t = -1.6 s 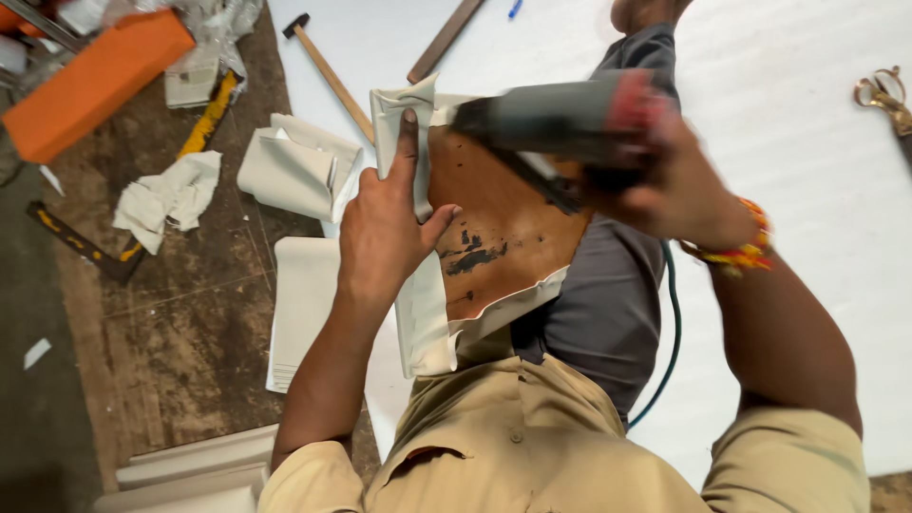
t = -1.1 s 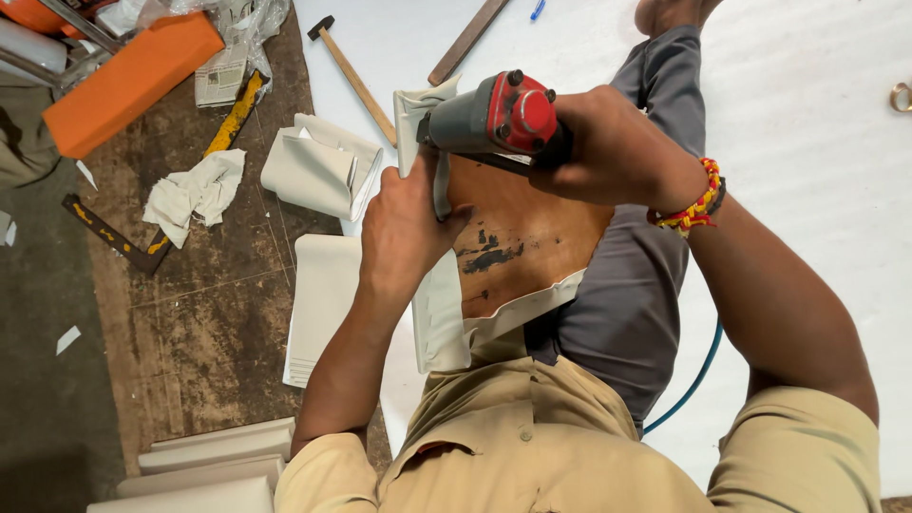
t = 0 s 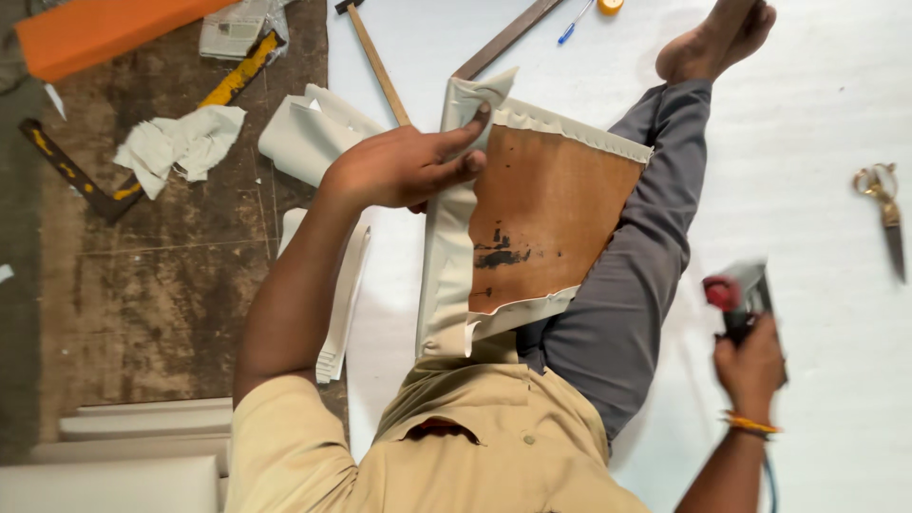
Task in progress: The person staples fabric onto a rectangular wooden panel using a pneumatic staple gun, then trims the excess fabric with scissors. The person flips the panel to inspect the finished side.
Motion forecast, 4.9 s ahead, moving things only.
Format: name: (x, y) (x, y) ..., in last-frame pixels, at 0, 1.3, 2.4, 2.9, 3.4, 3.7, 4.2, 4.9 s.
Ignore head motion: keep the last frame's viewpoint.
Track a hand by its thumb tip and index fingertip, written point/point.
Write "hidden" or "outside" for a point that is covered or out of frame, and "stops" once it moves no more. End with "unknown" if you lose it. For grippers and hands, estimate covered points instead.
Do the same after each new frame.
fabric-covered wooden panel: (530, 217) (635, 226) (593, 206) (588, 215) (562, 203) (555, 204) (542, 197) (530, 200)
grey and red pneumatic staple gun: (744, 306) (714, 376) (714, 376) (714, 376) (714, 376) (703, 361) (763, 311) (580, 115)
left hand: (480, 163)/(479, 112) (577, 133)/(635, 79) (592, 145)/(599, 66) (553, 200)/(561, 114) (505, 194)/(519, 108) (499, 195)/(511, 112) (482, 193)/(494, 117) (459, 189)/(481, 127)
right hand: (718, 330)/(753, 313) (710, 155)/(670, 174) (631, 134)/(621, 107) (591, 142)/(575, 151) (735, 277)/(729, 304) (650, 372)/(692, 377) (748, 338)/(759, 346) (579, 174)/(581, 141)

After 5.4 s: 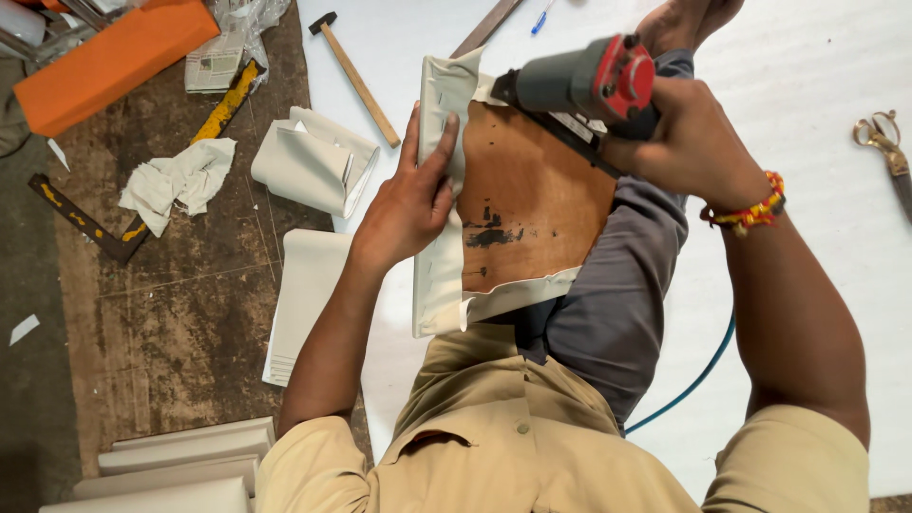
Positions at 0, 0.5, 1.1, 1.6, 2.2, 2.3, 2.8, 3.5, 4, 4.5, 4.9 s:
fabric-covered wooden panel: (513, 197) (512, 199) (515, 198) (517, 191) (511, 196) (511, 195) (515, 191) (663, 194) (591, 179) (547, 169) (535, 175)
grey and red pneumatic staple gun: (577, 97) (525, 152) (527, 180) (776, 248) (715, 362) (713, 362) (715, 345) (691, 355) (650, 371) stops
left hand: (445, 187)/(451, 109) (440, 190)/(419, 98) (442, 195)/(423, 93) (392, 179)/(429, 132) (454, 188)/(494, 179) (449, 182)/(472, 191) (478, 261)/(449, 178) (660, 328)/(603, 173) (570, 248)/(541, 138) (518, 239)/(507, 163) (502, 240)/(496, 168)
right hand: (612, 150)/(602, 108) (561, 197)/(548, 157) (557, 223)/(547, 190) (758, 280)/(802, 263) (693, 374)/(716, 359) (692, 373)/(714, 358) (694, 341)/(717, 338) (674, 221)/(693, 194) (603, 198)/(606, 185) (524, 202)/(522, 191) (703, 298)/(731, 311)

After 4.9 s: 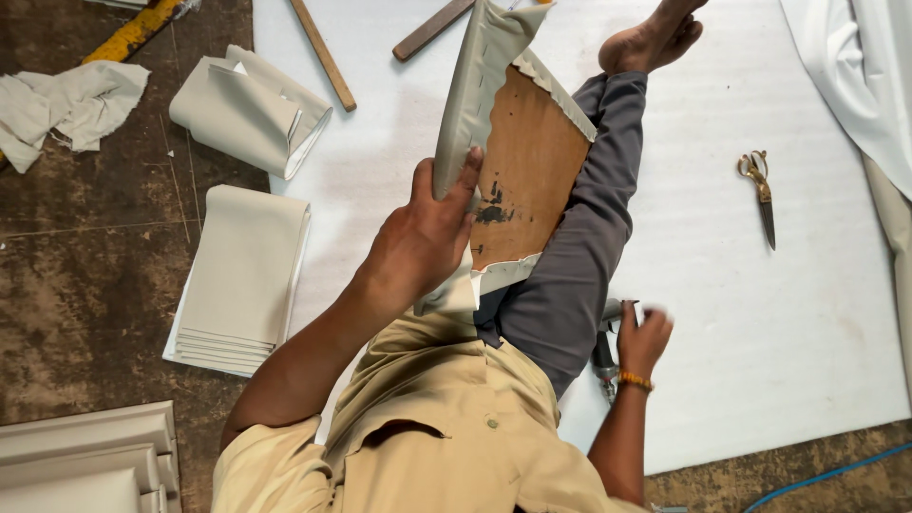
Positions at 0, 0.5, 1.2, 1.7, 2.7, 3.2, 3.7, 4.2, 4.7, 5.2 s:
fabric-covered wooden panel: (510, 157) (510, 157) (502, 157) (491, 165) (459, 62) (527, 111) (553, 149) (564, 183) (557, 183) (543, 190)
grey and red pneumatic staple gun: (610, 342) (621, 324) (551, 194) (621, 156) (625, 373) (634, 371) stops
brass-handled scissors: (762, 192) (762, 192) (762, 192) (762, 192) (762, 192) (762, 192) (741, 271) (719, 355) (647, 385) (686, 387)
left hand: (468, 220)/(474, 143) (469, 216)/(479, 142) (449, 205)/(448, 175) (441, 213)/(454, 148) (295, 124)/(309, 84) (420, 173)/(441, 163) (478, 212)/(490, 200) (523, 286)/(518, 287) (587, 303)/(587, 296) (585, 298)/(588, 291)
right hand: (624, 296)/(644, 309) (614, 330)/(627, 332) (555, 220)/(547, 193) (601, 193)/(600, 153) (616, 348)/(621, 352) unknown

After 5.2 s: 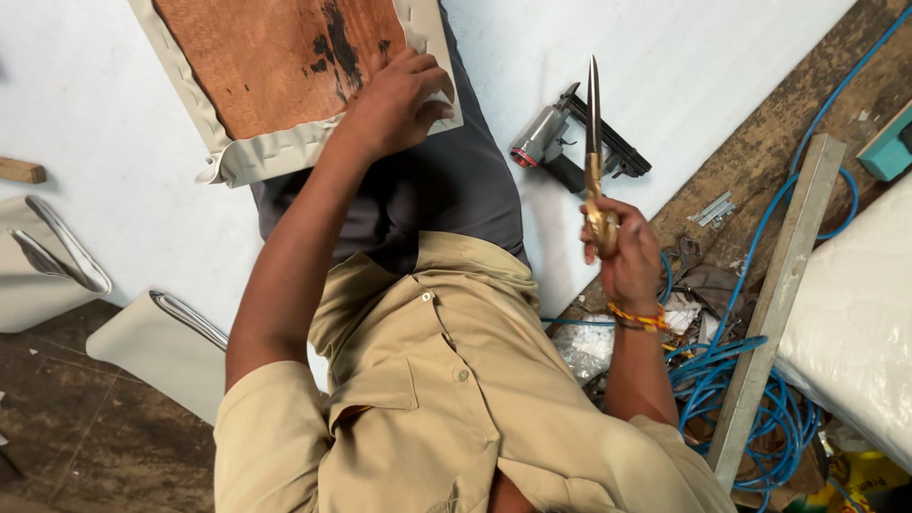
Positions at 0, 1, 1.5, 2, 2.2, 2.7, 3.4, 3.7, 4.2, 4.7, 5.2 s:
fabric-covered wooden panel: (278, 29) (298, 92) (296, 101) (294, 113) (303, 93) (290, 54) (270, 29) (269, 36) (274, 50) (275, 74) (274, 87)
brass-handled scissors: (593, 171) (531, 165) (527, 159) (575, 197) (549, 209) (508, 222) (479, 179) (482, 182) (536, 178) (476, 144) (415, 133)
left hand: (449, 113)/(444, 103) (464, 98)/(447, 86) unknown
right hand: (630, 216)/(605, 206) (536, 184)/(574, 182) (562, 170)/(581, 172) (571, 212)/(609, 213) (543, 234)/(576, 225) (539, 235)/(532, 259) (526, 191)/(518, 223) (526, 203)/(531, 228) (544, 229)/(588, 209) (505, 180)/(543, 142) (487, 148)/(521, 112)

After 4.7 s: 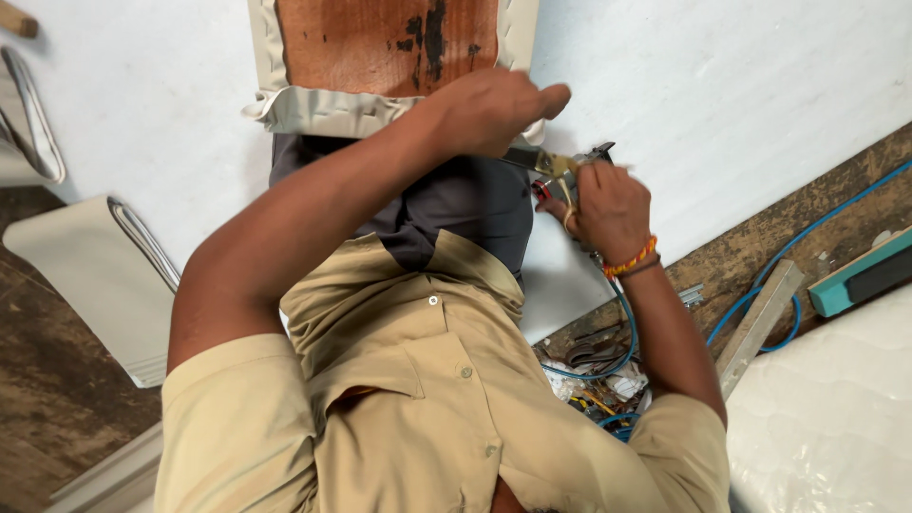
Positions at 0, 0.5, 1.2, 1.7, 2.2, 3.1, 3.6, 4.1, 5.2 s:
fabric-covered wooden panel: (388, 29) (374, 40) (375, 34) (384, 3) (384, 3) (384, 3) (384, 3) (384, 3) outside
brass-handled scissors: (553, 165) (531, 136) (516, 179) (516, 161) (560, 194) (513, 178) (563, 176) (564, 165) hidden
strip of cream fabric trimming: hidden hidden (538, 109) (563, 9) (468, 9) (450, 22) (72, 22) outside hidden
left hand: (512, 119)/(543, 105) (525, 98)/(553, 68) (524, 80)/(553, 65) (528, 18)/(551, 2) (434, 27)/(449, 16) (421, 77)/(429, 77) (30, 9)/(22, 5) outside (417, 84)/(408, 95)
right hand: (538, 208)/(584, 185) (533, 173)/(576, 151) (493, 220)/(539, 198) (505, 194)/(536, 203) (552, 232)/(544, 243) (529, 205)/(529, 232) (563, 203)/(545, 224) (555, 177)/(532, 196) unknown

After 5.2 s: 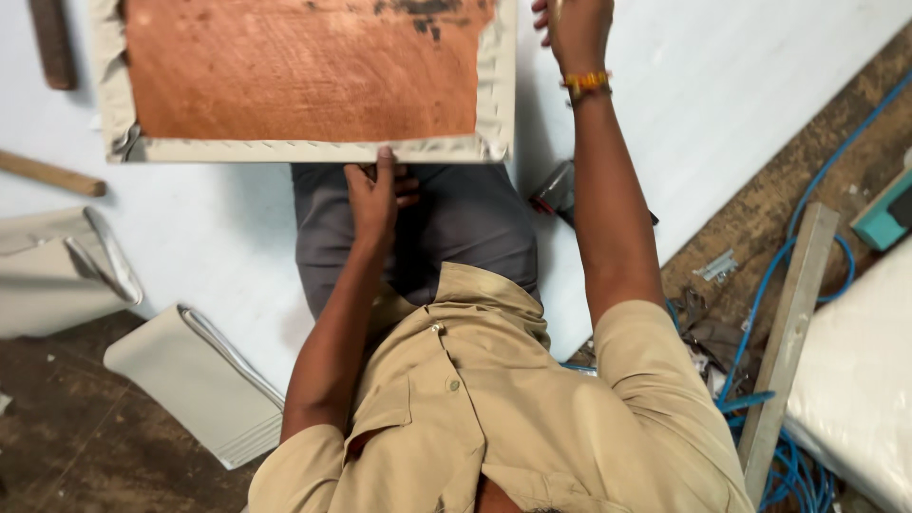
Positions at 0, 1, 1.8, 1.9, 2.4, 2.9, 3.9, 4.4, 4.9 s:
fabric-covered wooden panel: (306, 50) (320, 76) (305, 94) (302, 94) (298, 91) (312, 82) stops
brass-handled scissors: hidden (595, 209) (599, 191) (596, 185) (596, 197) (562, 235) (542, 257) (522, 262) (544, 267)
left hand: (384, 146)/(382, 157) (509, 111)/(527, 113) (521, 119)/(519, 111) (523, 114)/(521, 108) (518, 110)/(518, 100) (485, 141)/(495, 130) (466, 165)/(472, 153) (453, 176)/(459, 168) (454, 187)/(462, 149)

